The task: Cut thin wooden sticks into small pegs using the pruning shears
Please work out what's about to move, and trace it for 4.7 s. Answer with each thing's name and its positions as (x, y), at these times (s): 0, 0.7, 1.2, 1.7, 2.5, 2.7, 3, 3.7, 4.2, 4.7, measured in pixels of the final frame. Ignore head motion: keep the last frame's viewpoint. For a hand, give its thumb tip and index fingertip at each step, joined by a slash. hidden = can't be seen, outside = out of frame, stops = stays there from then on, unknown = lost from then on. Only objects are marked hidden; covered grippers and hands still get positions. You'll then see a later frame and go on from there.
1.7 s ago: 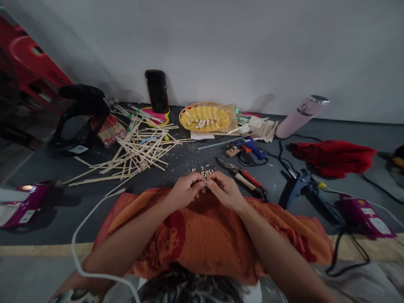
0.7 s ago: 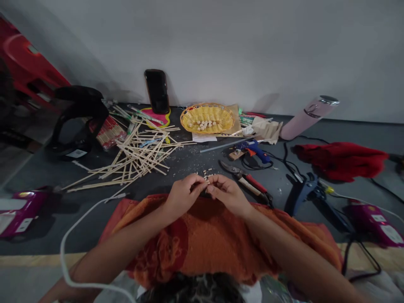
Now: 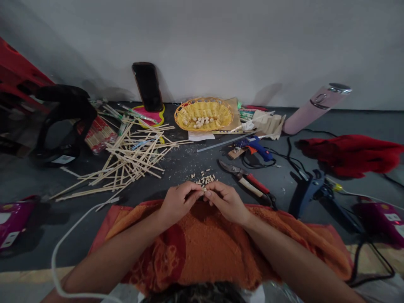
short thin wooden stick: (203, 189) (203, 191) (200, 192) (201, 193) (202, 191) (202, 192) (202, 192) (193, 184) stops
left hand: (201, 192)/(202, 191) (201, 193)/(202, 193) (201, 195)/(203, 192) (200, 195)/(202, 196) (199, 194)/(204, 193) (199, 193)/(202, 195) (199, 194)/(202, 195) (193, 186)/(195, 187) stops
right hand: (206, 192)/(204, 194) (206, 192)/(204, 195) (207, 190)/(207, 198) (207, 191)/(206, 198) (205, 194)/(205, 197) (205, 195)/(204, 197) (205, 195)/(204, 197) (218, 181)/(216, 181) (216, 187)/(208, 184) (247, 187)/(250, 185)

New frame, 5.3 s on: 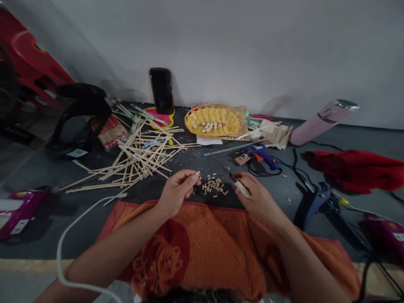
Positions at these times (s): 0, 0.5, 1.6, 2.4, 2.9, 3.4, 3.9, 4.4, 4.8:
pruning shears with red and white handles: (241, 183) (224, 182) (222, 186) (223, 190) (224, 194) stops
short thin wooden stick: (197, 174) (195, 172) (194, 181) (194, 188) (194, 190) (198, 187) (197, 189) stops
left hand: (197, 177)/(198, 176) (195, 175)/(196, 175) (201, 182)/(199, 186) (202, 187)/(202, 193) (204, 193)/(202, 197) (203, 188)/(204, 193) (204, 191)/(202, 196) stops
right hand: (237, 187)/(234, 188) (238, 199)/(224, 186) (229, 198)/(223, 185) (231, 196)/(222, 177) (231, 197)/(220, 179) (234, 198)/(225, 175) (232, 197)/(222, 178) (235, 197)/(225, 174) (233, 196)/(222, 176)

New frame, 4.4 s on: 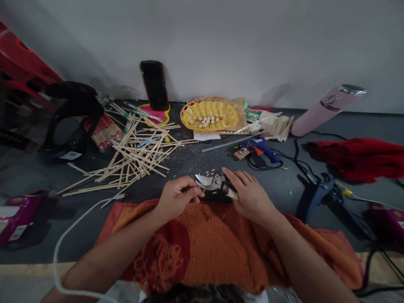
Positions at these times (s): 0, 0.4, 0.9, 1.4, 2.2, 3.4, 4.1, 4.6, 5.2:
pruning shears with red and white handles: (225, 186) (225, 188) (226, 185) (225, 189) (225, 186) (227, 196) (243, 170) (246, 176) (246, 176)
short thin wooden stick: (194, 187) (194, 189) (197, 184) (194, 188) (195, 186) (194, 196) (200, 184) (210, 202) (210, 209)
left hand: (200, 188)/(200, 193) (200, 191)/(200, 196) (202, 186)/(200, 190) (201, 191)/(201, 196) (201, 187)/(202, 192) (201, 203)/(201, 210) (199, 188)/(200, 194) (211, 203)/(210, 209) (208, 212)/(209, 223)
right hand: (235, 193)/(223, 170) (232, 192)/(221, 172) (234, 192)/(223, 172) (235, 195)/(221, 171) (235, 194)/(223, 171) (235, 197)/(219, 178) (240, 180)/(242, 161) (232, 187)/(231, 190) (216, 209)/(219, 221)

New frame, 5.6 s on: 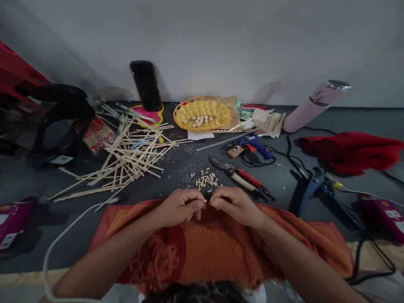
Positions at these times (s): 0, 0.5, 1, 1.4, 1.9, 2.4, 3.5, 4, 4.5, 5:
short thin wooden stick: (203, 201) (204, 199) (203, 200) (203, 200) (204, 197) (204, 196) (204, 199) (197, 182) (197, 183) (197, 179)
left hand: (205, 201)/(204, 211) (206, 200)/(205, 204) (205, 203)/(202, 207) (204, 202)/(200, 208) (205, 197)/(203, 204) (206, 198)/(205, 204) (206, 200)/(204, 205) (197, 184)/(200, 186) (198, 184)/(200, 186) (198, 180)/(202, 183)
right hand: (212, 202)/(214, 208) (210, 202)/(210, 208) (210, 203)/(208, 208) (210, 204)/(210, 210) (210, 201)/(207, 204) (211, 201)/(206, 199) (216, 195)/(214, 196) (222, 185)/(219, 184) (228, 177)/(221, 175) (214, 189)/(210, 193)

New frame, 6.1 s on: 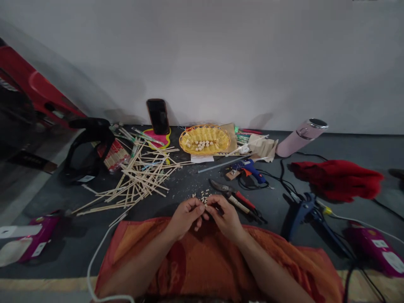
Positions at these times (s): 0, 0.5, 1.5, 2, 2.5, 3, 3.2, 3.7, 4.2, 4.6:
right hand: (209, 206)/(207, 204) (210, 208)/(206, 209) (211, 208)/(206, 208) (211, 204)/(211, 211) (210, 205)/(208, 213) (209, 208)/(209, 214) (209, 209)/(210, 214) (208, 208)/(210, 214) (208, 208)/(210, 214) (210, 205)/(209, 209)

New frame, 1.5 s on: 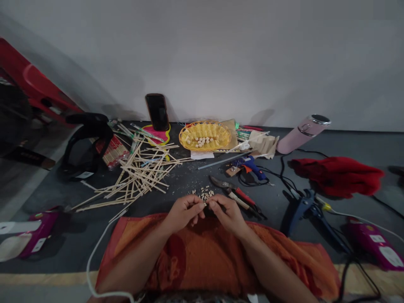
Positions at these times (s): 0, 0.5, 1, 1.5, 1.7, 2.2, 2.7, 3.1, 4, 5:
pruning shears with red and white handles: (234, 194) (234, 194) (234, 194) (234, 194) (234, 194) (234, 194) (234, 194) (234, 194) (234, 194) (222, 203)
short thin wooden stick: (205, 204) (202, 204) (202, 206) (201, 206) (201, 206) (200, 206) (201, 206) (198, 201) (193, 195) (192, 189)
left hand: (204, 204)/(202, 209) (205, 208)/(204, 203) (203, 207)/(207, 207) (204, 207)/(206, 208) (204, 208)/(207, 207) (202, 207)/(205, 207) (203, 207)/(205, 207) (199, 202)/(200, 205) (196, 197)/(196, 203) (191, 191)/(192, 193)
right hand: (211, 204)/(207, 204) (211, 200)/(211, 207) (210, 201)/(209, 209) (210, 204)/(209, 210) (209, 204)/(210, 210) (208, 204)/(210, 210) (208, 204)/(210, 210) (210, 201)/(209, 205) (238, 202)/(238, 195) (233, 218)/(222, 207)

